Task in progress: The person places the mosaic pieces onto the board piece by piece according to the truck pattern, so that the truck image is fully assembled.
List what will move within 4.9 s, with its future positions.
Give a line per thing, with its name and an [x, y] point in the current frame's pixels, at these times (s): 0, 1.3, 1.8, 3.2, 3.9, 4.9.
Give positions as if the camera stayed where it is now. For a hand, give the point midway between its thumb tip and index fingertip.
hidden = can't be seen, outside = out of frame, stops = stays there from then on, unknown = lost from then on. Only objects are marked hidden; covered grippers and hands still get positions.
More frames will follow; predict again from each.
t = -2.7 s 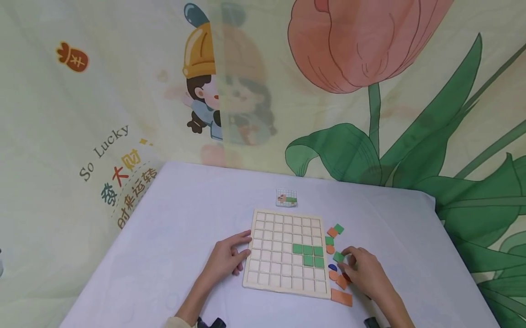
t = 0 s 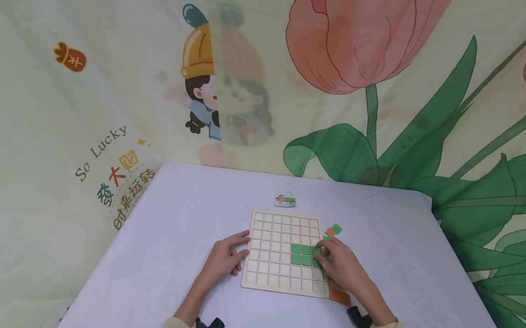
green square tile: [336, 228] [337, 229] [339, 229] [294, 248] [287, 247] [286, 247]
right hand: [314, 255] [340, 235] [342, 234] [294, 253] [287, 251] [313, 246]

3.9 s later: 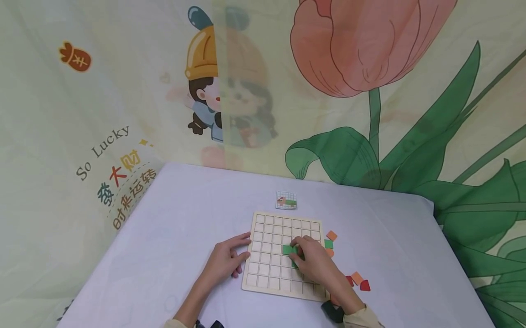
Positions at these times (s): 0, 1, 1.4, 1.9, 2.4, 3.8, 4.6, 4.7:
green square tile: [329, 244] [329, 244] [329, 244] [328, 244] [329, 244] [297, 256] [288, 259] [288, 259]
right hand: [288, 254] [314, 249] [332, 247] [330, 247] [330, 247] [296, 262] [287, 265] [287, 265]

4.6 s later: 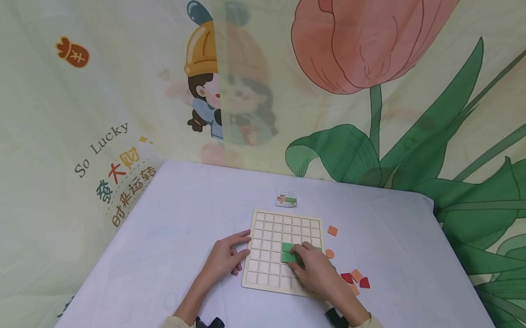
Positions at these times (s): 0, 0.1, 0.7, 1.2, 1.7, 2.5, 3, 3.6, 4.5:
orange square tile: [333, 231] [333, 231] [333, 231] [333, 231] [333, 231] [332, 231] [333, 230] [323, 238] [282, 249]
right hand: [287, 263] [287, 263] [286, 262] [288, 262] [309, 250] [335, 236] [336, 236] [324, 242] [284, 254]

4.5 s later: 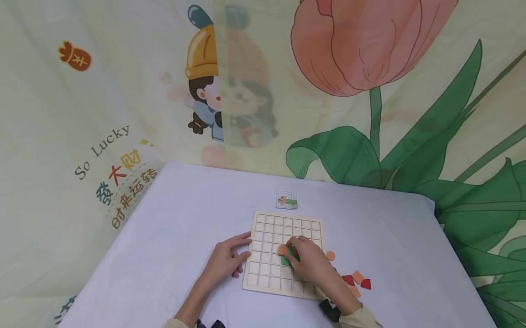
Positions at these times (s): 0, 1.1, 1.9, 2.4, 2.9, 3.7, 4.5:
orange square tile: [358, 277] [358, 277] [358, 277] [358, 277] [359, 276] [331, 268] [284, 259]
right hand: [285, 255] [280, 251] [327, 262] [354, 277] [360, 284] [332, 273] [284, 264]

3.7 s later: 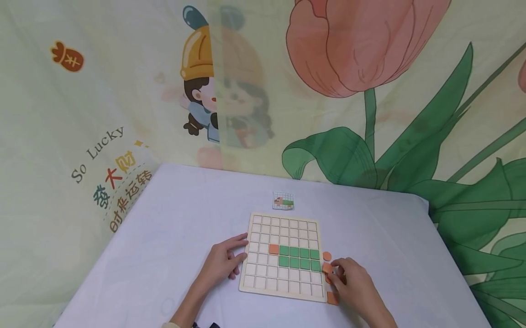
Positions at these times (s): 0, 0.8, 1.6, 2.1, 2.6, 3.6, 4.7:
orange square tile: [327, 268] [281, 260] [274, 259] stops
right hand: [329, 273] [280, 265] [274, 263] [273, 263] [273, 263] [313, 269] [348, 296]

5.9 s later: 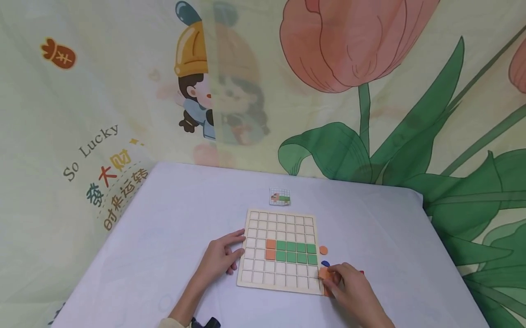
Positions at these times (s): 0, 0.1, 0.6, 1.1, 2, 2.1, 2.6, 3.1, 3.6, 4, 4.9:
orange square tile: [324, 273] [316, 272] [287, 262] [271, 256] [260, 255] stops
right hand: [324, 279] [314, 277] [286, 268] [269, 260] [259, 257] [258, 257] [261, 257] [283, 263] [311, 271] [328, 279] [336, 287]

